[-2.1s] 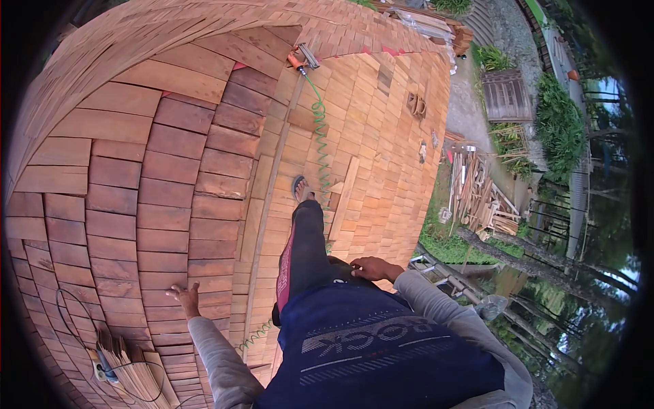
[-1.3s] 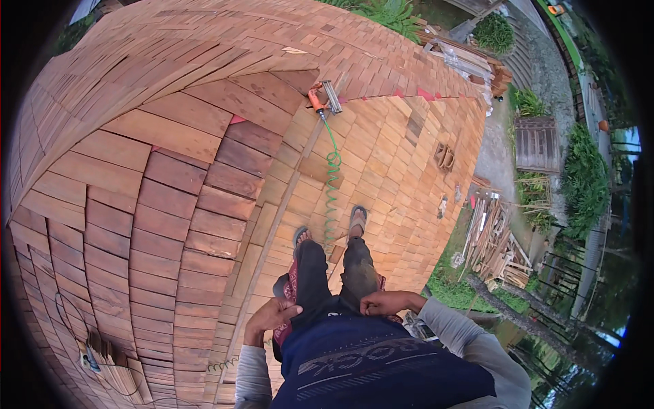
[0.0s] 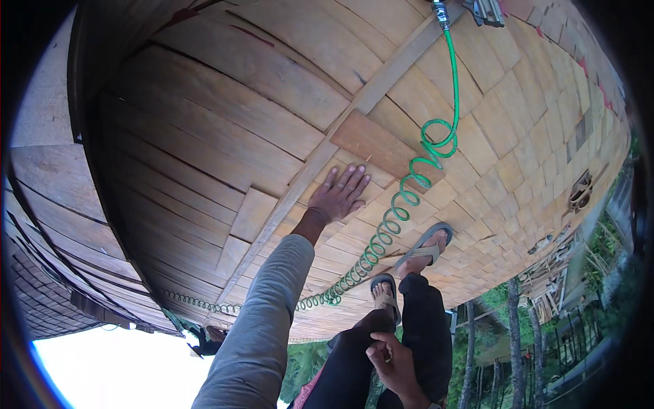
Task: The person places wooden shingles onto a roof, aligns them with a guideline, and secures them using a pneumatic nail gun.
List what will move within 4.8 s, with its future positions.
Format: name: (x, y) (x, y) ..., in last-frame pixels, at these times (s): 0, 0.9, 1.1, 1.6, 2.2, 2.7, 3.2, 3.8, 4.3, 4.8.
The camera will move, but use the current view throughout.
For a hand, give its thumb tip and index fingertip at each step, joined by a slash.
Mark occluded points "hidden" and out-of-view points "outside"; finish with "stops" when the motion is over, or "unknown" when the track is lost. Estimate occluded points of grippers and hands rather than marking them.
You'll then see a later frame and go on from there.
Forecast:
left hand: (362, 203)/(366, 175) (367, 202)/(373, 177) (369, 203)/(374, 178) (369, 193)/(373, 164) (293, 157)/(260, 162) (301, 146)/(263, 155) (300, 141)/(264, 142) (301, 157)/(271, 164) (300, 145)/(278, 165) (298, 149)/(276, 152)
right hand: (369, 349)/(375, 336) (397, 306)/(401, 282) (416, 271)/(418, 247) (366, 93)/(363, 84) (372, 179)/(368, 169) (311, 137)/(288, 104) (318, 107)/(304, 73) (327, 102)/(318, 73) (322, 120)/(308, 87) (328, 110)/(311, 73)

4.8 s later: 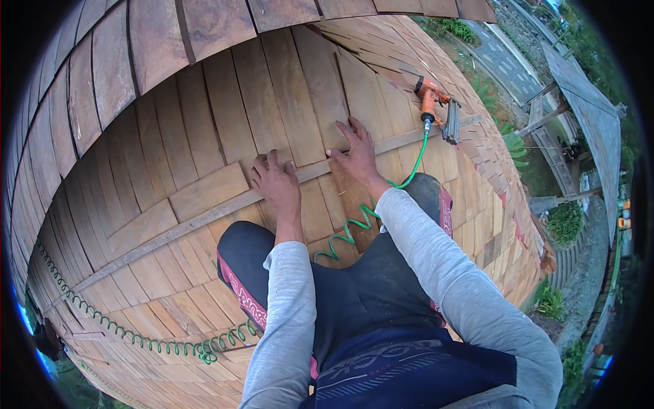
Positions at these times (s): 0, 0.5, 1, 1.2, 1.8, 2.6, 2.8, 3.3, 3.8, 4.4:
long wooden shingle with angled end: (322, 87) (322, 87) (321, 90) (326, 88) (316, 95) (281, 83) (272, 91) (262, 89) (269, 91) (323, 72)
left hand: (287, 164)/(272, 155) (308, 171)/(295, 148) (313, 172)/(297, 147) (316, 172)/(299, 146) (316, 173)/(299, 147) (308, 182)/(296, 149) (311, 185)/(301, 150) (310, 166)/(276, 151) (308, 152)/(288, 144) (312, 162)/(297, 141)
right hand: (327, 151)/(336, 121) (314, 153)/(316, 126) (332, 124)/(343, 116) (338, 114)/(343, 113) (299, 124)/(332, 116) (298, 130)/(325, 104) (303, 136)/(325, 105) (312, 129)/(322, 98) (318, 124)/(323, 90) (326, 111)/(352, 86)

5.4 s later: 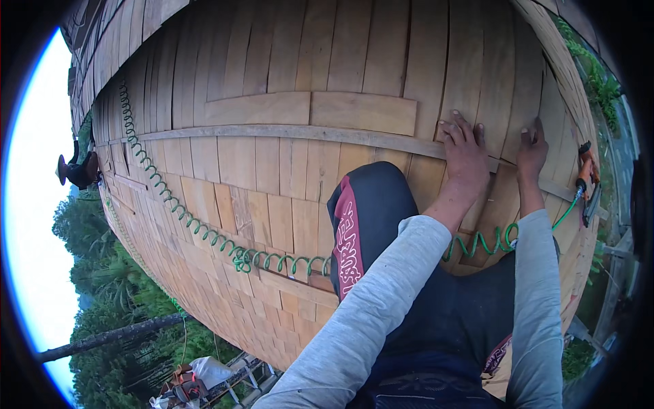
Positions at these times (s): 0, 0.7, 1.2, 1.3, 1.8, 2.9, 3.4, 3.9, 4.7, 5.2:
long wooden shingle with angled end: (525, 90) (531, 108) (528, 105) (530, 105) (522, 100) (532, 99) (528, 98) (522, 94) (521, 92) (527, 96)
left hand: (482, 151)/(477, 121) (482, 165)/(475, 126) (481, 164)/(477, 125) (482, 164)/(478, 126) (485, 159)/(475, 123) (485, 156)/(481, 122) (482, 165)/(478, 123) (476, 166)/(479, 125) stops
right hand: (527, 126)/(540, 117) (518, 128)/(534, 122) (516, 125)/(534, 118) (520, 124)/(535, 117) (524, 124)/(529, 115) (535, 128)/(539, 116) (533, 127)/(535, 118) (524, 126)/(530, 119) (523, 126)/(527, 118) (529, 130)/(536, 124)

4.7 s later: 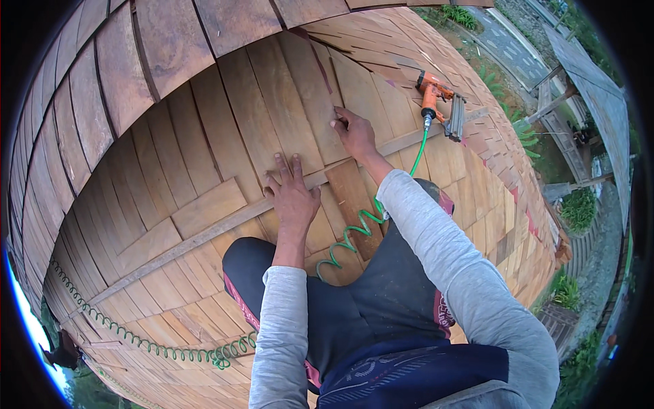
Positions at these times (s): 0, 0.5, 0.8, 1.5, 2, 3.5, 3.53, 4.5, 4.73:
orange pneumatic nail gun: (436, 100) (436, 100) (436, 100) (423, 84) (338, 88) (269, 109) (277, 104) (294, 109) (300, 106)
long wooden shingle with angled end: (311, 97) (317, 97) (303, 122) stops
left hand: (315, 189)/(295, 156) (313, 189)/(293, 158) (321, 186)/(299, 152) (329, 190)/(296, 154) (329, 197)/(297, 157) (324, 197)/(293, 155) stops
right hand: (334, 121)/(336, 109) (342, 119)/(346, 107) (374, 109)/(384, 92) (432, 83)/(435, 84) (338, 94)/(345, 91) (278, 122)/(275, 102) (280, 117)/(278, 97) (299, 115)/(303, 99) (301, 114)/(303, 100)

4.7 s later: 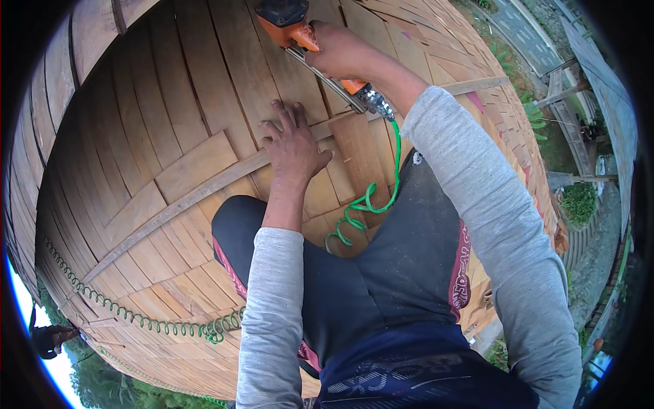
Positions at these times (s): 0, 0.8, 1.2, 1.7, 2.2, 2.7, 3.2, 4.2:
orange pneumatic nail gun: (307, 43) outside outside outside (255, 2) (259, 12) (458, 116) (454, 110)
left hand: (323, 153)/(293, 103) (334, 140)/(300, 107) (329, 135)/(298, 104) (331, 135)/(301, 103) (332, 137)/(303, 106) (315, 141)/(295, 109) (363, 116)/(353, 93) (335, 86)/(344, 48)
right hand: (307, 56)/(310, 41) outside outside outside outside (256, 1)/outside (460, 117)/(460, 106) (444, 111)/(445, 102)

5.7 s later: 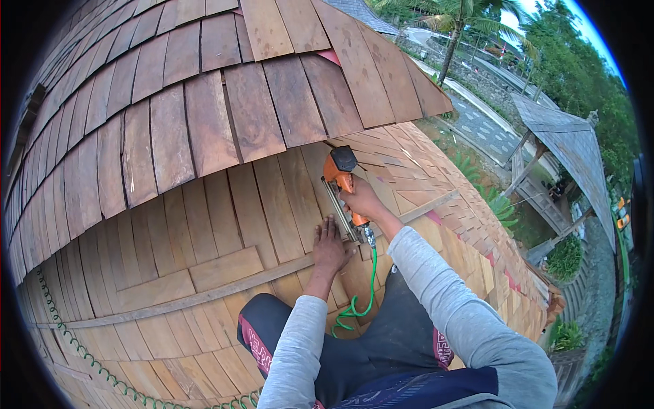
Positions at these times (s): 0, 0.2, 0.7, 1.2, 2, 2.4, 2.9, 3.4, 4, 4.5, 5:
orange pneumatic nail gun: (344, 186) (340, 179) (326, 162) (374, 170) (421, 228) (418, 228) (420, 229) (419, 229) (420, 228) (420, 230) (405, 234)
left hand: (354, 248)/(334, 217) (355, 249)/(337, 216) (351, 255)/(337, 221) (347, 247)/(334, 221) (365, 219)/(355, 198) (350, 177)/(341, 157) (354, 222)/(358, 182) (356, 230)/(360, 191) (352, 230)/(359, 192) (353, 230)/(358, 190) (350, 206)/(356, 171)
right hand: (340, 191)/(339, 180) (337, 187)/(335, 179) (309, 129)/(311, 128) (368, 172)/(371, 164) (414, 231)/(416, 224) (413, 232)/(412, 230) (414, 232)/(416, 226) (413, 234)/(416, 223) (415, 232)/(417, 223) (414, 231)/(417, 223) (399, 245)/(399, 242)

